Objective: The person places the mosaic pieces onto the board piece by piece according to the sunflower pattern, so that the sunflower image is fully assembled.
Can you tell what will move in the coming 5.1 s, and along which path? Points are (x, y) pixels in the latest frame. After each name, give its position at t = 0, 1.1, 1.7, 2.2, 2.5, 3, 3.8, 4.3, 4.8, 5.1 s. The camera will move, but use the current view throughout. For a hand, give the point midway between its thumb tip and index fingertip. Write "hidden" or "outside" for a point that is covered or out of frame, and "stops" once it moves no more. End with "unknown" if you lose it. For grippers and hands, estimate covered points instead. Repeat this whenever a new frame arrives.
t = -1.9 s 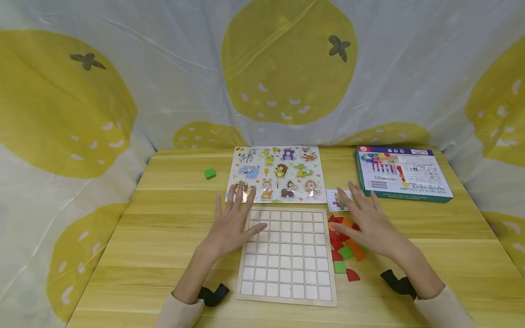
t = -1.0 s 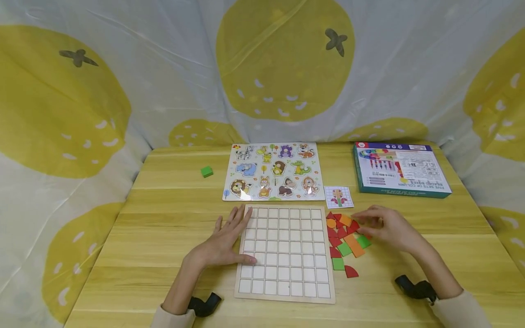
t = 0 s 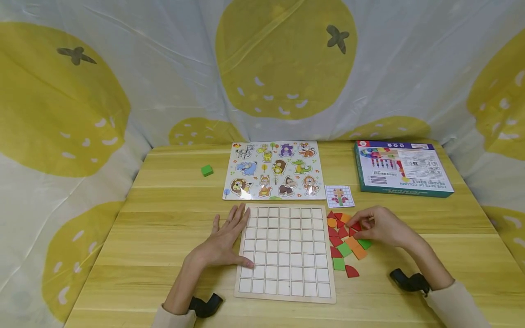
red triangle tile: (352, 232) (354, 231) (349, 227) (302, 222) (296, 222) stops
right hand: (347, 234) (348, 234) (344, 231) (297, 224) (291, 224) (292, 225) (291, 225) (291, 226) (296, 220) (321, 216)

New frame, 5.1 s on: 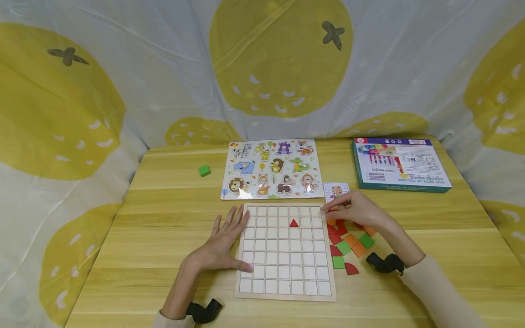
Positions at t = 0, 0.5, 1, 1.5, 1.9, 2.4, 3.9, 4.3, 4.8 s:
orange square tile: (345, 215) (345, 215) (345, 215) (346, 215) (329, 214) (287, 221) stops
right hand: (319, 215) (340, 216) (341, 217) (343, 217) (325, 216) (283, 222) (279, 220) (307, 210) (332, 213)

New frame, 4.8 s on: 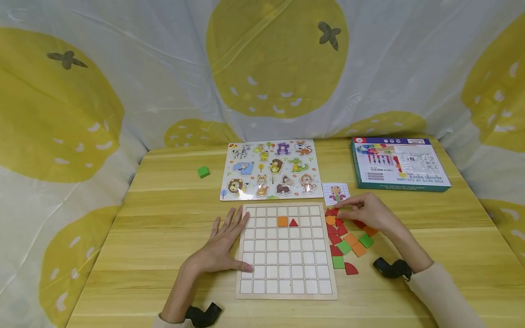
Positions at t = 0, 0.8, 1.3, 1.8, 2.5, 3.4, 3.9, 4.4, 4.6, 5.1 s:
red triangle tile: (335, 211) (337, 213) (340, 212) (342, 212) (283, 217) (272, 222) stops
right hand: (331, 213) (333, 214) (335, 215) (337, 215) (279, 220) (267, 225) (267, 225) (276, 217) (297, 212) (342, 217)

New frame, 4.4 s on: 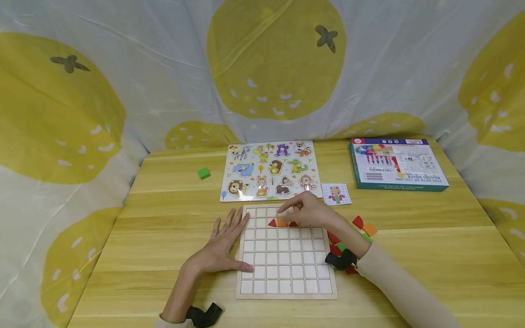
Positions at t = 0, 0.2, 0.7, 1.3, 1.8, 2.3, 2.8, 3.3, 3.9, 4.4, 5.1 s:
orange square tile: (369, 229) (369, 229) (369, 229) (369, 229) (367, 230) (337, 225) (297, 232) stops
right hand: (276, 217) (297, 212) (341, 216) (368, 230) (366, 231) (335, 228) (295, 235) (292, 234) (289, 234) (305, 224) (351, 222)

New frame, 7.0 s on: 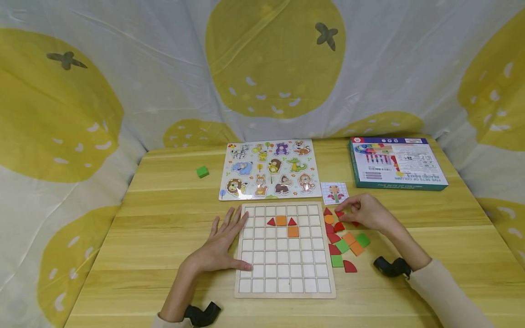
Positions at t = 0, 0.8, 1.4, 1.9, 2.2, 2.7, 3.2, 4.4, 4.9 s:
red triangle tile: (339, 214) (341, 215) (339, 215) (304, 236) (296, 241) stops
right hand: (334, 217) (337, 216) (335, 217) (300, 239) (290, 246) (288, 246) (286, 243) (336, 228) (346, 234)

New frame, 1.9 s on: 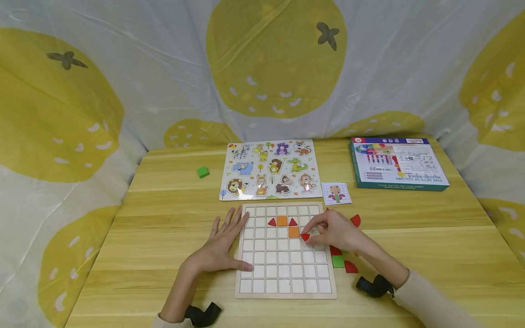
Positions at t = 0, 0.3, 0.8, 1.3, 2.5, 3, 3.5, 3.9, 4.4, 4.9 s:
red triangle tile: (305, 237) (297, 242) stops
orange square tile: (350, 239) (350, 239) (350, 239) (350, 239) (350, 239) (348, 235) (348, 229) (347, 225) (320, 232) (285, 243)
red triangle tile: hidden hidden hidden hidden (339, 229) (339, 227) (339, 220) stops
right hand: (301, 239) (291, 246) (288, 246) (287, 244) (337, 228) (347, 234) (346, 229) (346, 228) (318, 234) (283, 247)

